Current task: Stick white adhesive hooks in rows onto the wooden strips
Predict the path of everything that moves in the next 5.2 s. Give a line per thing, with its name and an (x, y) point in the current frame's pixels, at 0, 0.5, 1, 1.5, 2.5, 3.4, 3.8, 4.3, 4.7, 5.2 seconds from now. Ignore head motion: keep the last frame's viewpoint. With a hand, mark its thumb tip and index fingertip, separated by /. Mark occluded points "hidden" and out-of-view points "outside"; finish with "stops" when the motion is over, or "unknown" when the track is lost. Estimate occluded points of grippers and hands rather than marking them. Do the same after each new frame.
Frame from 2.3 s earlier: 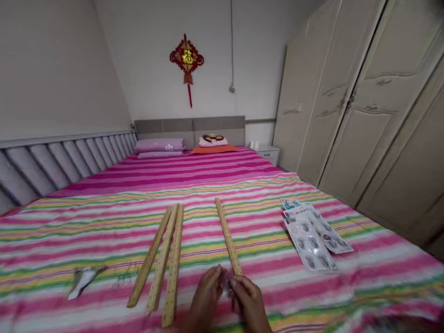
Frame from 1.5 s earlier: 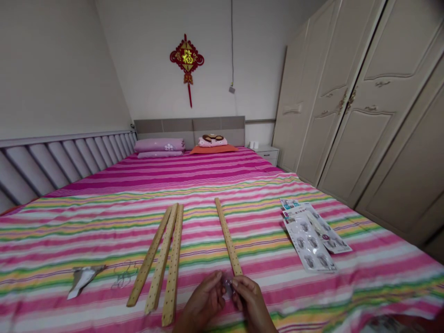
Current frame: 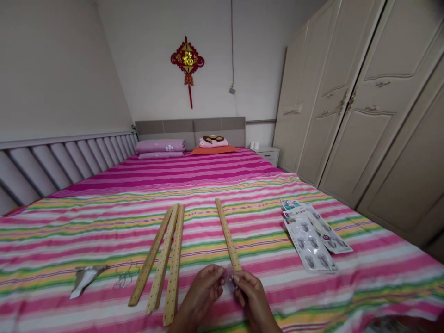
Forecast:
clear adhesive hook: (230, 280) (231, 282) (231, 284) (228, 281) (231, 272) stops
left hand: (224, 269)/(221, 272) (224, 272)/(224, 276) (225, 272)/(223, 277) (224, 277)/(220, 279) (230, 274)/(230, 278) (229, 276)/(229, 280) (229, 272)/(227, 277) (234, 273)/(228, 266) (237, 276)/(233, 268) (231, 267)/(232, 272)

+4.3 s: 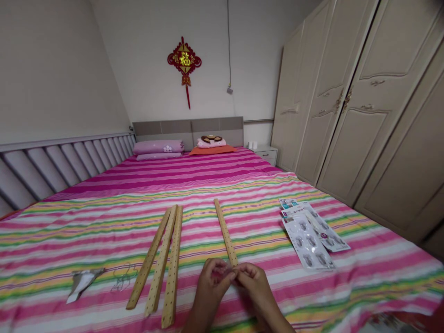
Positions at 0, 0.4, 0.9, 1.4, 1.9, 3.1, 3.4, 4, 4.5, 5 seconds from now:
clear adhesive hook: (232, 272) (231, 272) (231, 273) (229, 275) (226, 270) (227, 274) (228, 282) (228, 288) (238, 267) (236, 265)
left hand: (233, 273)/(227, 267) (236, 276)/(232, 269) (230, 268)/(231, 272) (228, 265)/(226, 274) (219, 261)/(218, 266) (223, 262)/(222, 268) (221, 263)/(218, 270) (214, 266)/(209, 271) (220, 275)/(221, 283) (231, 278)/(228, 268)
right hand: (233, 270)/(234, 273) (234, 271)/(235, 276) (233, 272)/(235, 277) (232, 276)/(234, 279) (233, 272)/(235, 277) (235, 275)/(230, 274) (237, 286)/(225, 282) (239, 282)/(234, 285) (241, 259)/(244, 263) (235, 250)/(233, 252)

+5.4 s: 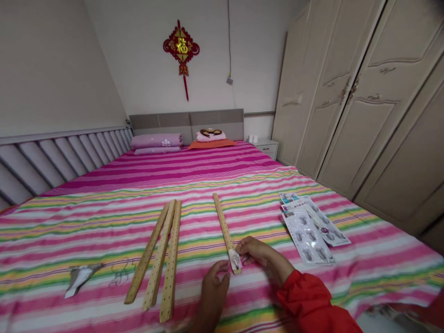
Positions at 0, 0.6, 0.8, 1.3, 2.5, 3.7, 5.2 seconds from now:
left hand: (229, 273)/(229, 263) (226, 274)/(234, 257) (226, 275)/(235, 258) (225, 276)/(235, 260) (222, 277)/(230, 253) (223, 280)/(232, 258) (226, 270)/(222, 260)

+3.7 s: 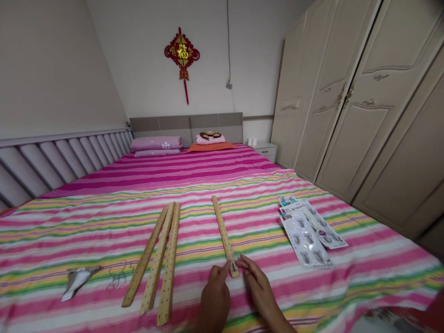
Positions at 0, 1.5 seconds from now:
left hand: (222, 283)/(230, 261) (224, 272)/(221, 262)
right hand: (244, 269)/(240, 255) (232, 273)/(242, 248)

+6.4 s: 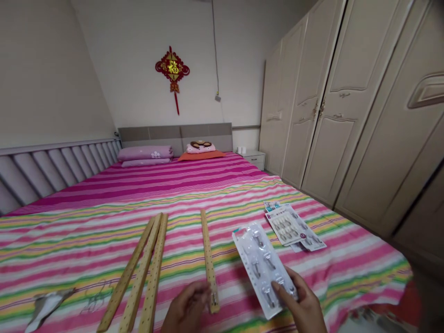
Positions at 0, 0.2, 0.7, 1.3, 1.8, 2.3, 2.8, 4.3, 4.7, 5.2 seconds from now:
blister pack of adhesive hooks: (264, 268) (244, 284) (233, 301) (228, 313) (227, 314) (226, 315) (225, 317) (222, 326) (219, 326) (213, 329)
right hand: (275, 282)/(278, 267) (258, 300)/(260, 281) (243, 295)/(237, 275) (233, 301)/(232, 271) (233, 299)/(232, 271) (233, 299)/(231, 270) (233, 298)/(228, 275) (221, 289)/(228, 301) (218, 293)/(219, 308) (219, 301)/(216, 316)

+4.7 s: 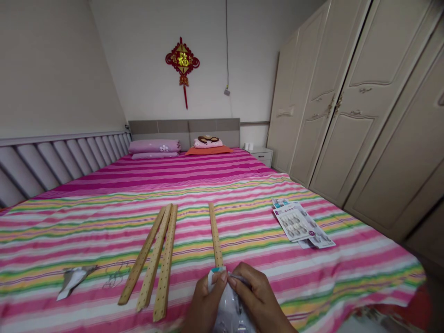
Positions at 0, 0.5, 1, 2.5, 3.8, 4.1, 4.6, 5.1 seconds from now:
left hand: (229, 274)/(230, 277) (228, 275)/(230, 283) (235, 285)/(237, 296) (221, 274)/(223, 284) (228, 288)/(231, 305) (224, 280)/(225, 282) (228, 285)/(226, 290) (227, 287)/(227, 289)
right hand: (230, 277)/(232, 290) (232, 284)/(229, 297) (242, 290)/(244, 291) (236, 270)/(238, 277) (230, 268)/(235, 280) (233, 276)/(233, 282) (232, 273)/(231, 276) (230, 272)/(230, 278)

